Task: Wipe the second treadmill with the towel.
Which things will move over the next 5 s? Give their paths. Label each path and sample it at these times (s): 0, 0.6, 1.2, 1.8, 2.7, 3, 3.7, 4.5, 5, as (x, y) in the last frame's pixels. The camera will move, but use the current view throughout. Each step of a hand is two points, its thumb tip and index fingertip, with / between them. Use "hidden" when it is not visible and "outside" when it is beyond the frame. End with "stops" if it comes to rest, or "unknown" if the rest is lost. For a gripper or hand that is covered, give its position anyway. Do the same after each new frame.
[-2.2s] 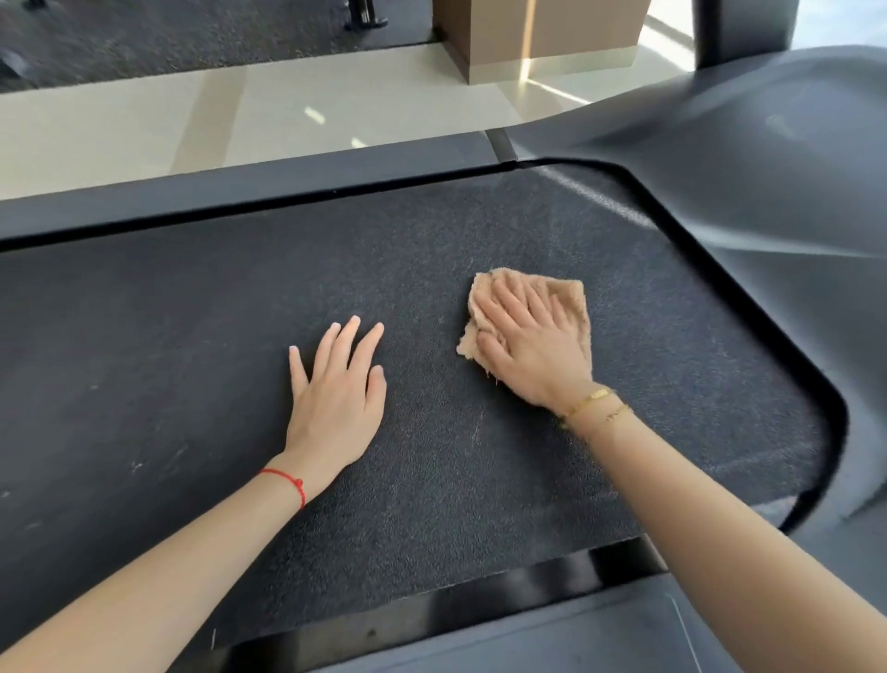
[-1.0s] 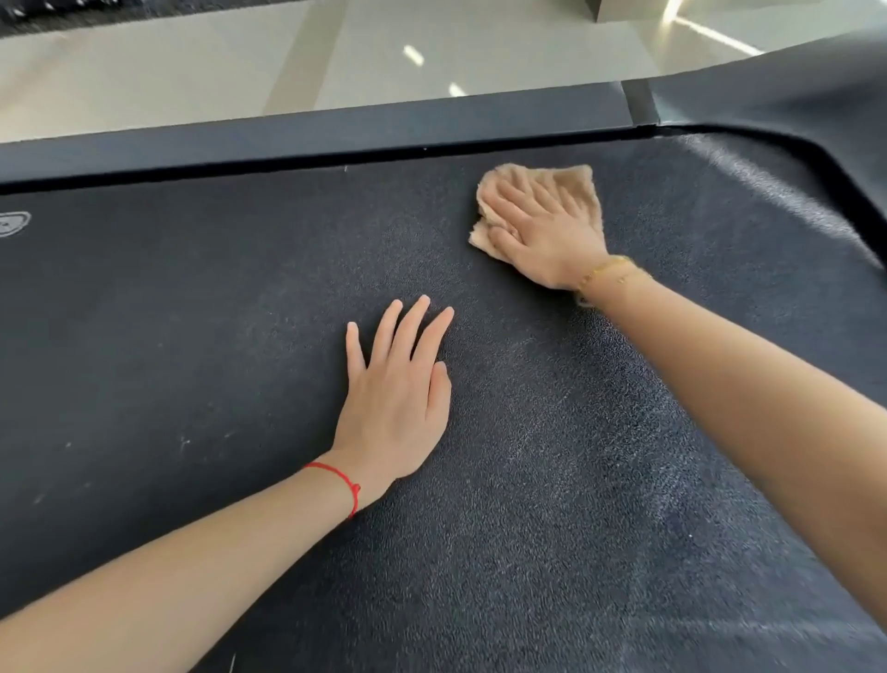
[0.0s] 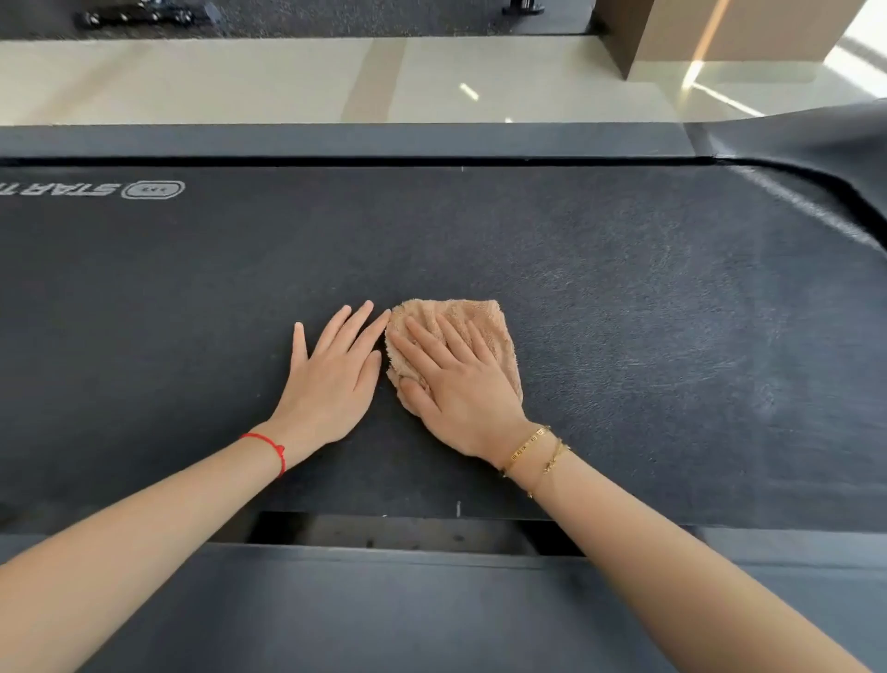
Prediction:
beige towel: (452, 355) (456, 375) (442, 417) (376, 438) (472, 428) (414, 384) (354, 308) (197, 356) (269, 306)
left hand: (372, 351)/(383, 308) (292, 366)/(305, 320) (295, 370)/(305, 325) (288, 369)/(298, 324) (286, 366)/(298, 323) (273, 374)/(285, 331) (198, 379)/(212, 333) (128, 334)/(145, 294) (113, 333)/(131, 292)
right hand: (409, 371)/(399, 326) (412, 392)/(405, 341) (400, 440)/(392, 381) (338, 478)/(318, 415) (428, 470)/(423, 393) (359, 402)/(362, 343) (303, 316)/(313, 274) (144, 379)/(154, 328) (224, 314)/(238, 272)

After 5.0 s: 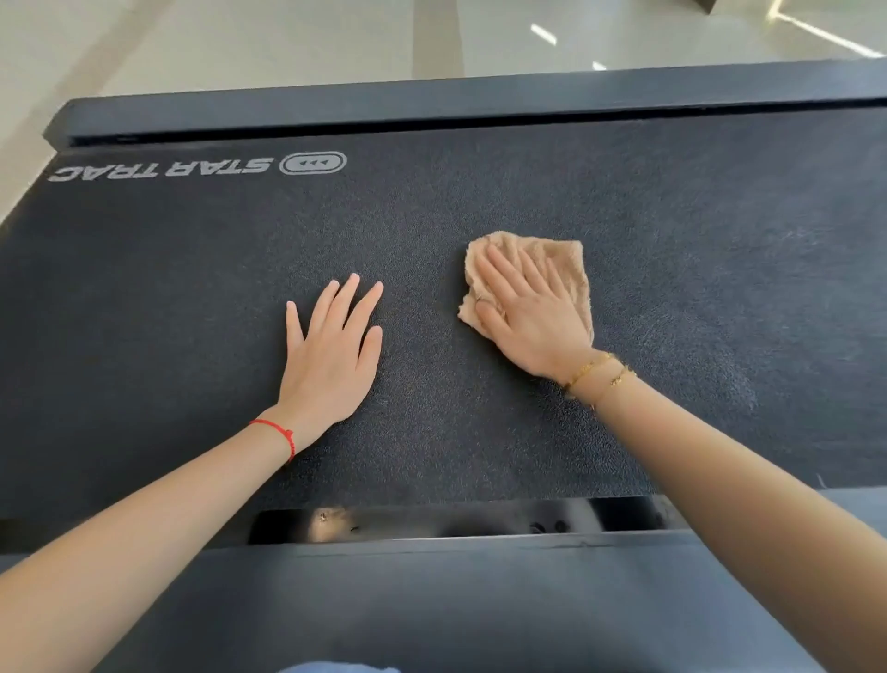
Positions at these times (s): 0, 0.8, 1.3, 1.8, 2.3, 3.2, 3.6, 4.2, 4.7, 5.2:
beige towel: (528, 289) (487, 356) (436, 329) (452, 171) (363, 216) (484, 302) (492, 361) (449, 276) (554, 299) (518, 334)
left hand: (372, 327)/(373, 282) (366, 332)/(367, 285) (324, 300)/(315, 260) (318, 297)/(308, 255) (320, 296)/(310, 256) (317, 297)/(309, 256) (325, 302)/(317, 260) (328, 299)/(320, 260) (327, 301)/(320, 260) (331, 306)/(320, 264)
right hand: (482, 300)/(481, 253) (451, 378)/(442, 322) (400, 359)/(385, 305) (415, 177)/(416, 147) (331, 234)/(317, 197) (446, 320)/(438, 271) (455, 391)/(441, 332) (405, 293)/(398, 249) (502, 307)/(508, 258) (482, 354)/(472, 301)

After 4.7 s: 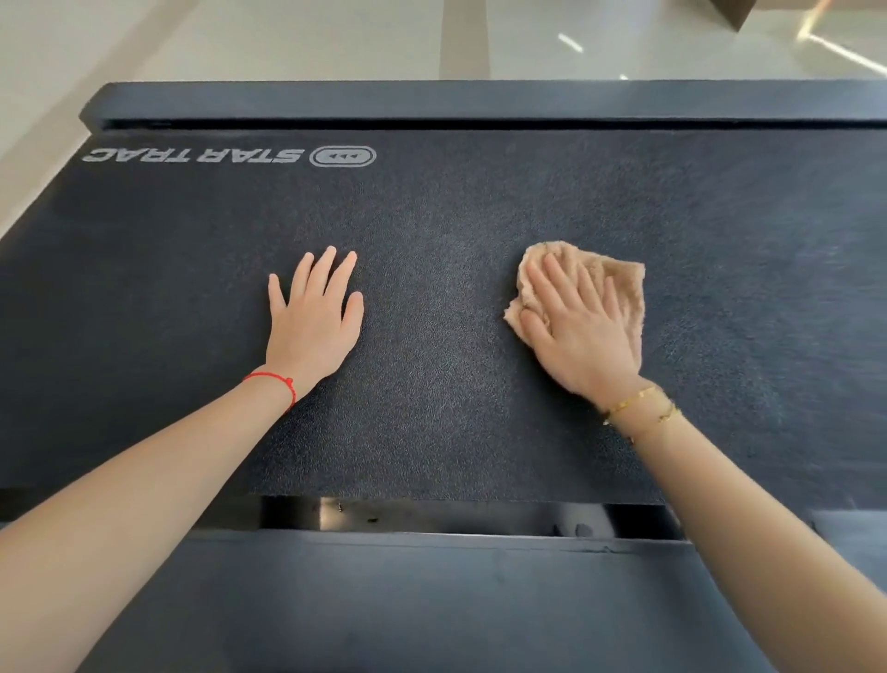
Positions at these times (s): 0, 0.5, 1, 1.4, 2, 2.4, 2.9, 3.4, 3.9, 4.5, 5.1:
beige towel: (579, 303) (543, 335) (467, 371) (515, 232) (534, 236) (496, 375) (541, 319) (567, 280) (481, 364) (412, 351) (307, 298)
left hand: (352, 292)/(347, 251) (356, 297)/(347, 255) (355, 299)/(347, 257) (355, 297)/(347, 257) (356, 296)/(347, 256) (356, 297)/(346, 257) (356, 296)/(347, 257) (356, 297)/(346, 257) (356, 296)/(346, 256) (314, 319)/(311, 275) (169, 320)/(179, 277)
right hand: (527, 308)/(535, 260) (506, 353)/(497, 300) (436, 410)/(413, 352) (468, 237)/(471, 201) (493, 245)/(493, 206) (456, 414)/(433, 356) (492, 334)/(484, 286) (522, 289)/(521, 245) (456, 404)/(429, 351) (376, 387)/(350, 339) (262, 321)/(251, 274)

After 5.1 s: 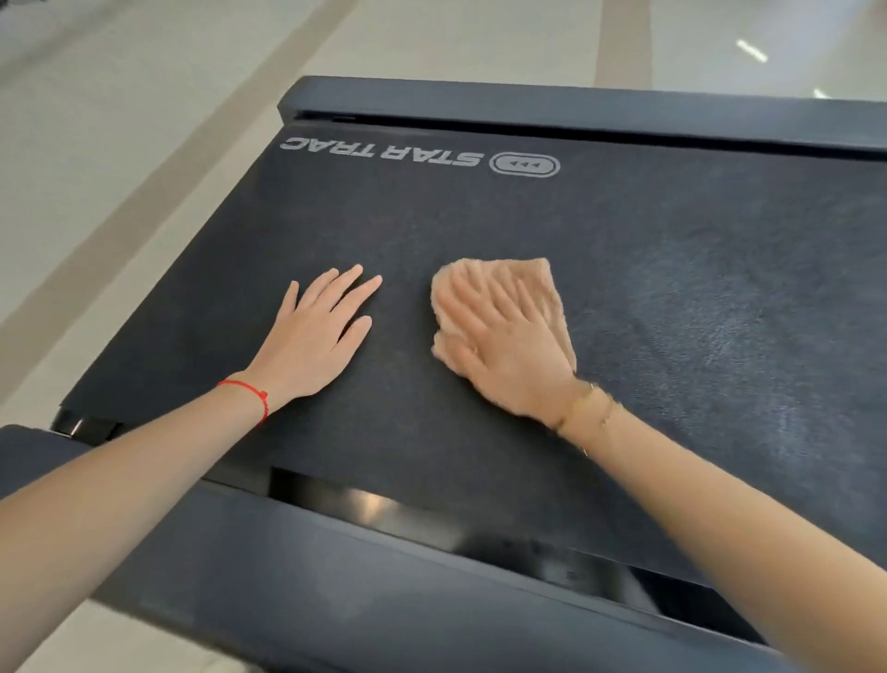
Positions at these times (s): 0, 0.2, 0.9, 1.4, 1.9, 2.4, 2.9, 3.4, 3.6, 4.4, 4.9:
beige towel: (500, 318) (478, 381) (398, 422) (418, 268) (392, 248) (337, 252) (309, 156) (362, 185) (443, 171) (406, 250) (276, 354)
left hand: (363, 318)/(374, 277) (348, 313)/(360, 271) (339, 318)/(354, 275) (274, 295)/(277, 255) (243, 294)/(247, 256) (241, 295)/(246, 257) (239, 290)/(248, 253) (243, 292)/(248, 253) (244, 294)/(248, 253) (234, 302)/(236, 263) (177, 321)/(182, 282)
right hand: (455, 335)/(447, 285) (448, 413)/(429, 358) (365, 459)/(357, 393) (373, 278)/(377, 237) (362, 260)/(357, 225) (309, 271)/(300, 231) (266, 164)/(274, 142) (331, 194)/(328, 165) (406, 179)/(411, 149) (367, 257)/(366, 220) (240, 385)/(217, 338)

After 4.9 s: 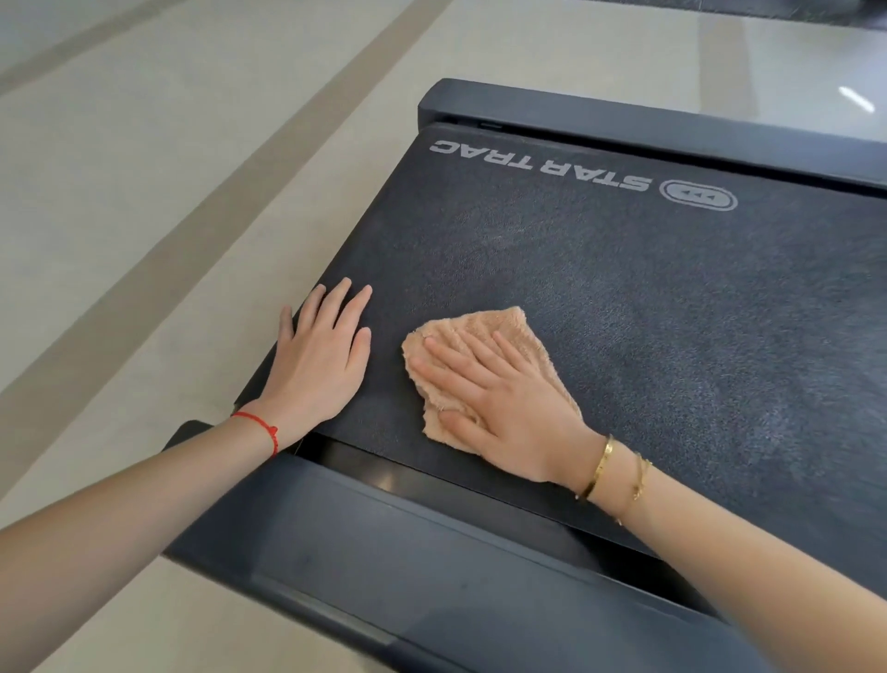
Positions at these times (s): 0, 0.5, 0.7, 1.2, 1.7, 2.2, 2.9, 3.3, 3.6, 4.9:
beige towel: (485, 377) (446, 231) (431, 276) (405, 272) (501, 309) (611, 392) (668, 361) (635, 387) (717, 350) (704, 295)
left hand: (359, 328)/(361, 286) (361, 327)/(361, 286) (360, 328)/(350, 288) (325, 373)/(315, 324) (337, 367)/(323, 319) (470, 338)/(465, 291) (513, 335)/(507, 289) (512, 335)/(506, 288) (532, 308)/(526, 264) (543, 299)/(539, 256)
right hand: (445, 407)/(421, 353) (405, 238)/(400, 205) (397, 298)/(379, 254) (365, 295)/(350, 252) (462, 319)/(452, 271) (573, 407)/(559, 352) (627, 370)/(620, 319) (584, 404)/(573, 347) (670, 357)/(667, 306) (658, 299)/(654, 257)

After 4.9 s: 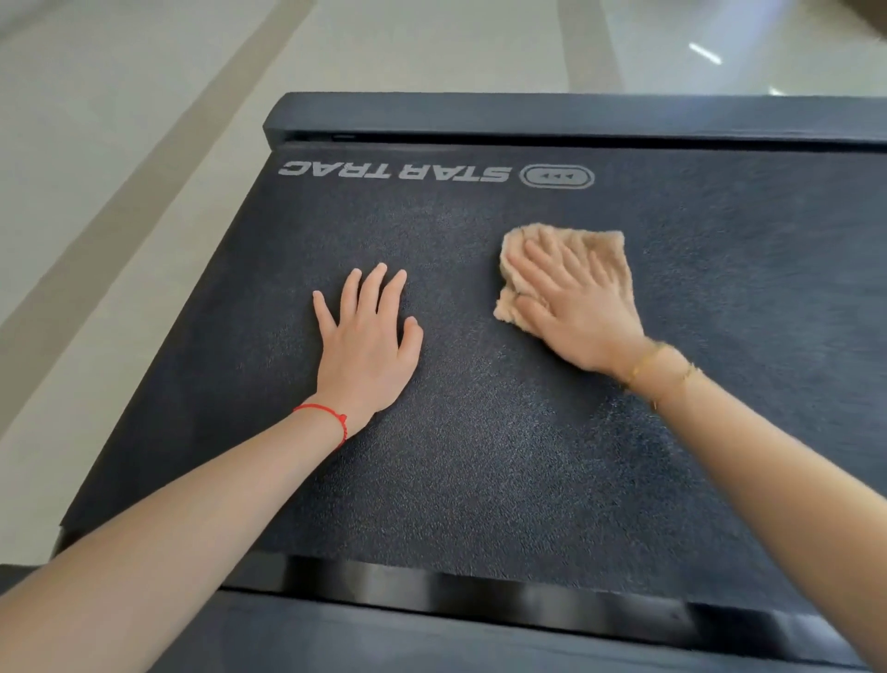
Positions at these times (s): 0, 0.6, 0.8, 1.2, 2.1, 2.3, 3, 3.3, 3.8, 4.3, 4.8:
beige towel: (565, 279) (640, 334) (583, 380) (671, 445) (645, 301) (571, 270) (556, 213) (476, 219) (483, 353) (492, 438) (495, 428)
left hand: (408, 316)/(397, 270) (408, 321)/(398, 277) (408, 321)/(398, 277) (407, 344)/(397, 295) (408, 358)/(398, 308) (408, 357)/(399, 310) (408, 355)/(397, 308) (408, 355)/(394, 308) (386, 365)/(376, 314) (368, 400)/(360, 342) (369, 403)/(360, 348)
right hand: (523, 293)/(513, 249) (587, 333)/(587, 285) (529, 395)/(519, 337) (616, 461)/(610, 392) (596, 303)/(595, 260) (519, 270)/(523, 232) (515, 212)/(517, 182) (431, 223)/(431, 192) (434, 370)/(425, 315) (467, 443)/(473, 367) (484, 430)/(531, 372)

